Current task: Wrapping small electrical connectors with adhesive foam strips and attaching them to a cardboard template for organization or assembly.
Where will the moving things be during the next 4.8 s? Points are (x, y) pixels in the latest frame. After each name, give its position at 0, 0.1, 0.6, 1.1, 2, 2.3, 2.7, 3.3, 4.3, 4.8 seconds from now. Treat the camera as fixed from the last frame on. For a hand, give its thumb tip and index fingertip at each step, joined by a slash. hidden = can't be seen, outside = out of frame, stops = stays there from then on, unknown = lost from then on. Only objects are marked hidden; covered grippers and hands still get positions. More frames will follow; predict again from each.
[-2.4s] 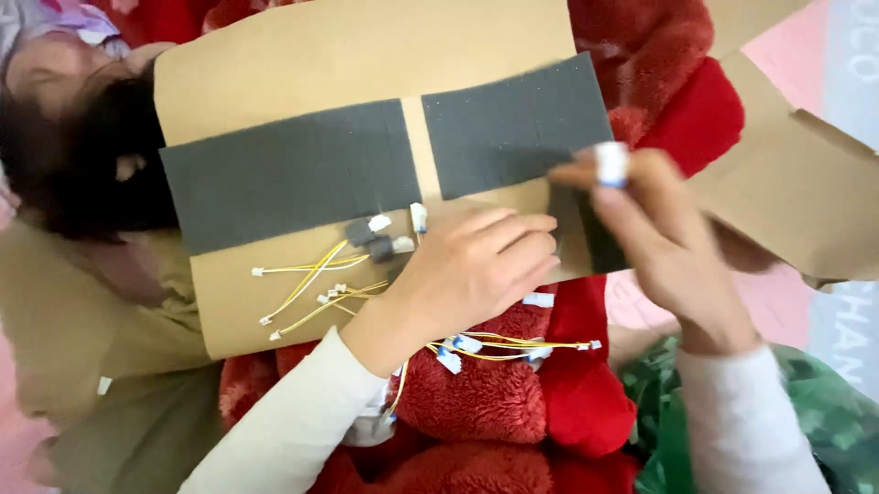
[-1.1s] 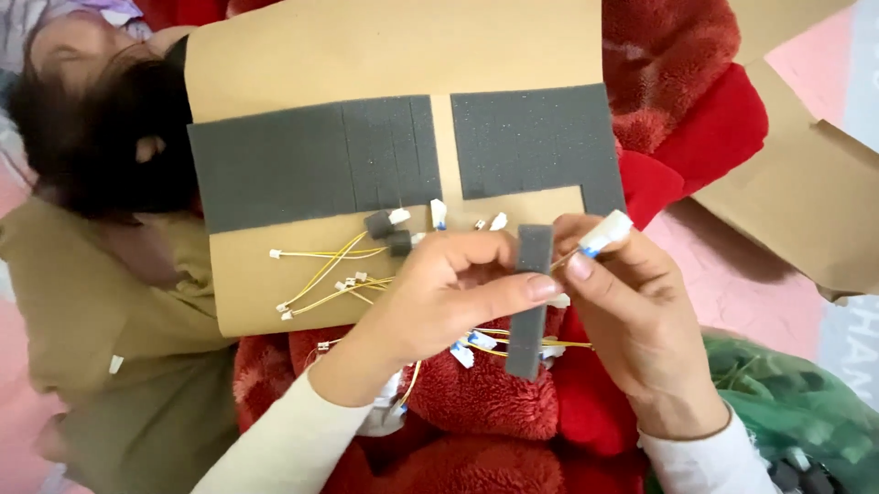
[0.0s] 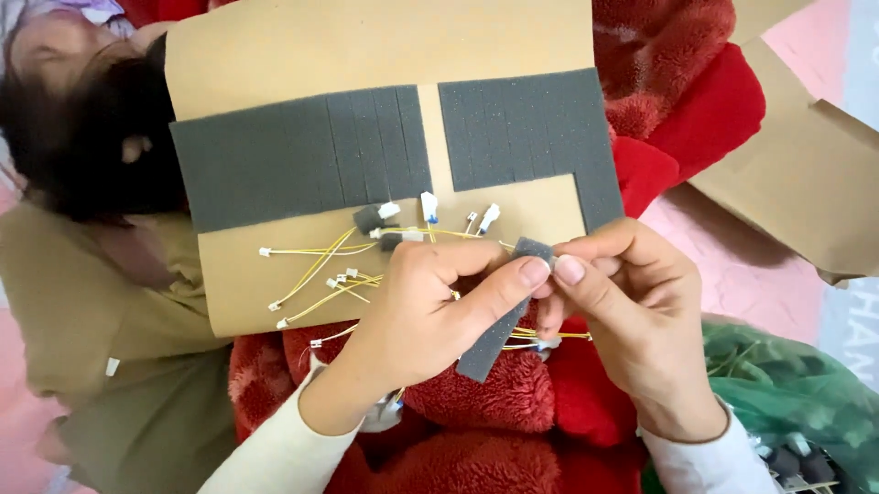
yellow-white wire with white connectors: (474, 237) (472, 237) (459, 234) (457, 241) (478, 268) (486, 281) (488, 285) (488, 287) (420, 229) (330, 245)
dark gray foam strip: (500, 318) (495, 319) (473, 328) (521, 250) (525, 256) (529, 264) (525, 271) (531, 278) (423, 241) (385, 228)
yellow-white wire with white connectors: hidden hidden hidden hidden hidden hidden hidden hidden (541, 328) (565, 344)
left hand: (532, 277)/(533, 297) (532, 274)/(532, 294) (518, 267)/(506, 310) (512, 288)/(499, 209) (526, 306)/(524, 263) (522, 304)/(535, 258) (521, 303)/(540, 263) (527, 312)/(544, 268) (431, 240)/(439, 225) (552, 236)/(560, 221)
right hand: (567, 270)/(563, 262) (568, 269)/(562, 263) (529, 303)/(538, 280) (569, 280)/(567, 261) (560, 284)/(562, 262) (559, 308)/(569, 261) (559, 302)/(561, 272) (564, 298)/(572, 270) (575, 273)/(566, 250) (615, 363)/(608, 352)

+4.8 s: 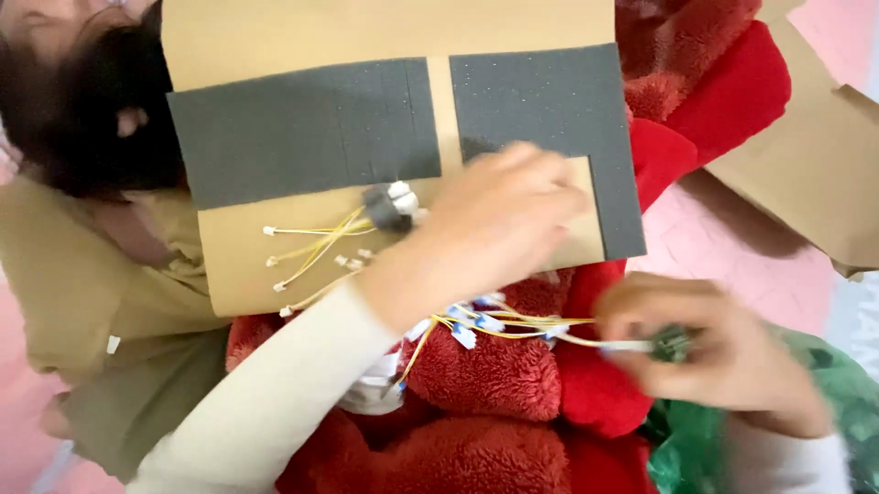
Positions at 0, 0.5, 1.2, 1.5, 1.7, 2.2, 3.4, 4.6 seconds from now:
yellow-white wire with white connectors: (577, 339) (616, 269) (622, 266) (616, 284) (585, 268) hidden (545, 210) (498, 191)
dark gray foam strip: (607, 209) (607, 209) (627, 207) (619, 192) (596, 206) (540, 157) (510, 282) (511, 305)
left hand: (564, 228)/(572, 213) (607, 221)/(606, 219) (621, 205)/(611, 207) (590, 214)/(585, 206) (577, 234)/(574, 224) (526, 189)/(530, 159) (571, 290)/(523, 284) (555, 249)/(535, 271)
right hand: (627, 359)/(620, 348) (678, 270)/(664, 261) (701, 271)/(687, 263) (674, 296)/(670, 288) (627, 277)/(624, 268) (687, 312)/(686, 304) (625, 248)/(632, 231) (575, 270)/(583, 254)

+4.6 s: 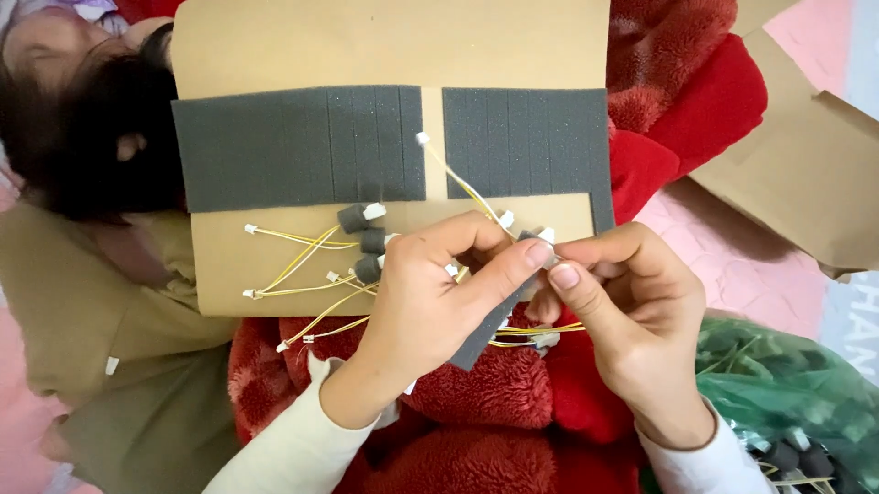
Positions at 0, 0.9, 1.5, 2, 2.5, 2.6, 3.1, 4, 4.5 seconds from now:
yellow-white wire with white connectors: (481, 203) (457, 295) (465, 303) (464, 308) (462, 269) (464, 271) (477, 282) (479, 307) (481, 323)
dark gray foam strip: (494, 316) (504, 277) (511, 297) (530, 265) (539, 234) (542, 238) (539, 268) (527, 294) (531, 309)
left hand: (537, 260)/(519, 281) (515, 231)/(455, 285) (527, 249)/(528, 219) (526, 277)/(549, 188) (532, 285)/(526, 139) (533, 289)/(528, 146) (524, 309)/(548, 251) (520, 336)/(537, 280) (519, 346)/(542, 296)
right hand: (559, 278)/(567, 263) (522, 322)/(519, 309) (537, 330)/(543, 319) (530, 336)/(535, 325) (561, 312)/(571, 301) (564, 309)/(572, 294) (557, 310)/(577, 275) (558, 323)/(565, 296) (555, 333)/(564, 310)

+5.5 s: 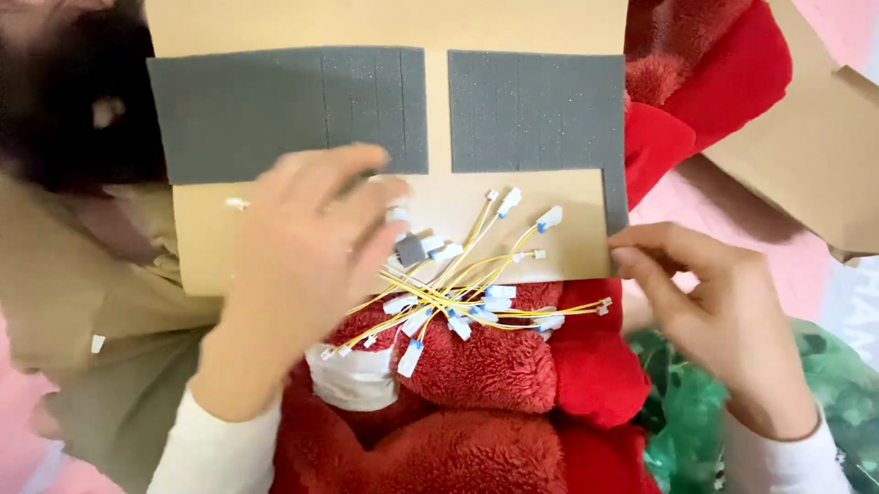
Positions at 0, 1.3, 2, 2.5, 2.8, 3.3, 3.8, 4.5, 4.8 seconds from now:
yellow-white wire with white connectors: hidden (526, 323) (713, 9) (690, 45) (779, 68) (768, 87) (694, 99) (484, 221) (529, 230)
dark gray foam strip: (617, 213) (635, 183) (586, 135) (567, 120) (568, 114) (592, 241) (554, 232) (530, 215) (511, 251)
left hand: (404, 226)/(409, 201) (637, 174)/(626, 179) (529, 123)/(541, 122) (484, 84)/(498, 84) (514, 122)/(518, 113) (578, 365)/(581, 298) (535, 248)/(540, 235) (519, 239)/(522, 223) (496, 259)/(508, 236)
right hand: (633, 265)/(622, 245) (571, 347)/(542, 313) (683, 103)/(631, 117) (667, 126)/(623, 127) (741, 127)/(682, 133) (726, 190)/(654, 223) (656, 216)/(585, 221) (566, 277)/(561, 202) (592, 252)/(585, 223)

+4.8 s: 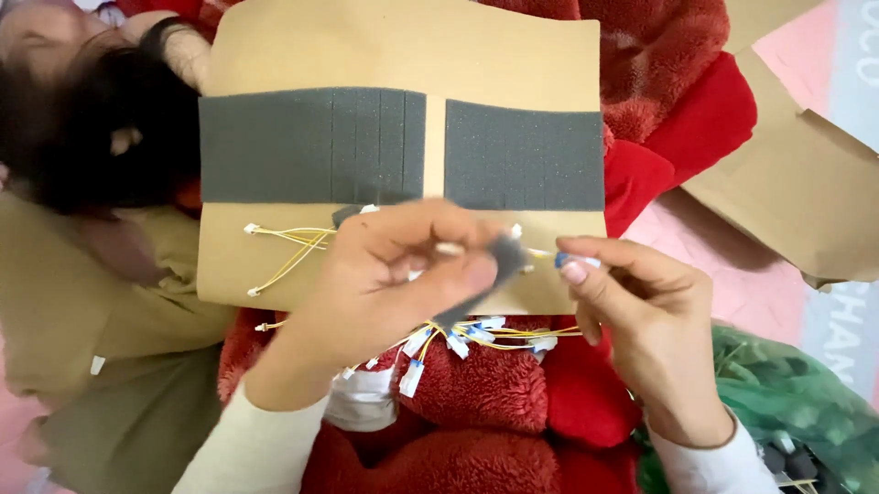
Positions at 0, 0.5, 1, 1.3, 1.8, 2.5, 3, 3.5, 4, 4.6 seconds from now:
yellow-white wire with white connectors: (515, 251) (474, 215) (452, 209) (465, 205) (453, 229) (466, 307) (490, 274) (483, 297) (482, 315) (483, 312)
dark gray foam strip: (488, 277) (497, 286) (496, 294) (511, 272) (549, 265) (529, 246) (553, 281) (533, 278) (536, 298) (540, 306)
left hand: (480, 281)/(491, 260) (518, 275)/(516, 269) (529, 266)/(522, 270) (526, 262)/(517, 272) (533, 295)/(541, 254) (520, 250)/(502, 274) (534, 326)/(550, 252) (522, 321)/(544, 272) (525, 338)/(549, 295) (520, 344)/(545, 292)
right hand: (575, 272)/(567, 244) (585, 264)/(571, 246) (566, 274)/(559, 261) (563, 280)/(561, 267) (596, 276)/(596, 269) (543, 327)/(544, 306) (579, 286)/(578, 275) (564, 312)/(567, 291) (565, 328)/(572, 293) (566, 324)/(572, 308)

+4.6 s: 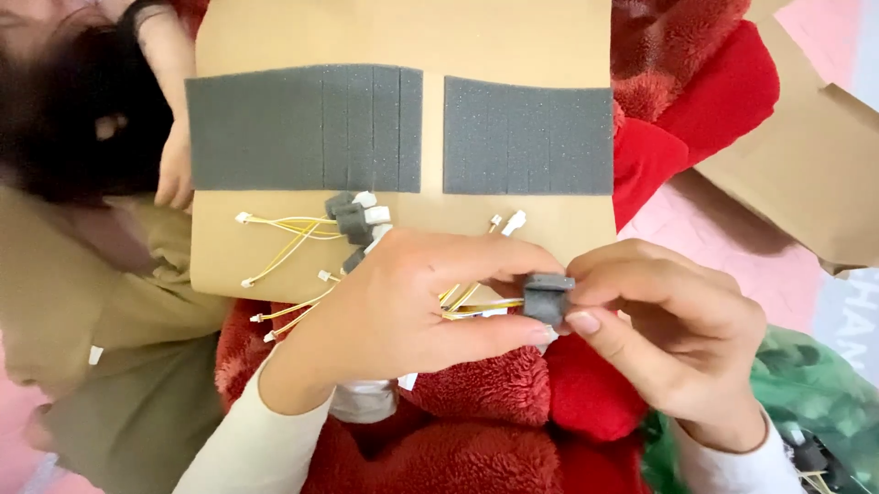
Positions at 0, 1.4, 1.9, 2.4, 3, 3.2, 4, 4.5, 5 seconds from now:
yellow-white wire with white connectors: (488, 305) (489, 296) (484, 310) (348, 215) (299, 234) stops
dark gray foam strip: (547, 298) (548, 291) (536, 318) (406, 219) (374, 219) (363, 219) stops
yellow-white wire with white connectors: hidden hidden hidden hidden (459, 418) (453, 317) hidden hidden (498, 241)
dark gray foam strip: (455, 134) (455, 134) (455, 134) (455, 134) (455, 134) (461, 125) (512, 200) (511, 319) (516, 257)
left hand: (527, 338)/(554, 284) (532, 338)/(535, 273) (523, 334)/(529, 317) (408, 248)/(409, 224) (468, 252)/(450, 257) (451, 192)/(462, 156) (557, 381)/(611, 281) (506, 309)/(517, 302) (491, 281)/(498, 227)
right hand: (574, 317)/(581, 300) (572, 313)/(580, 235) (563, 334)/(557, 306) (524, 330)/(500, 302) (521, 381)/(502, 369) (509, 334)/(482, 316) (543, 322)/(536, 298) (535, 339)/(546, 342) (555, 285)/(525, 230)

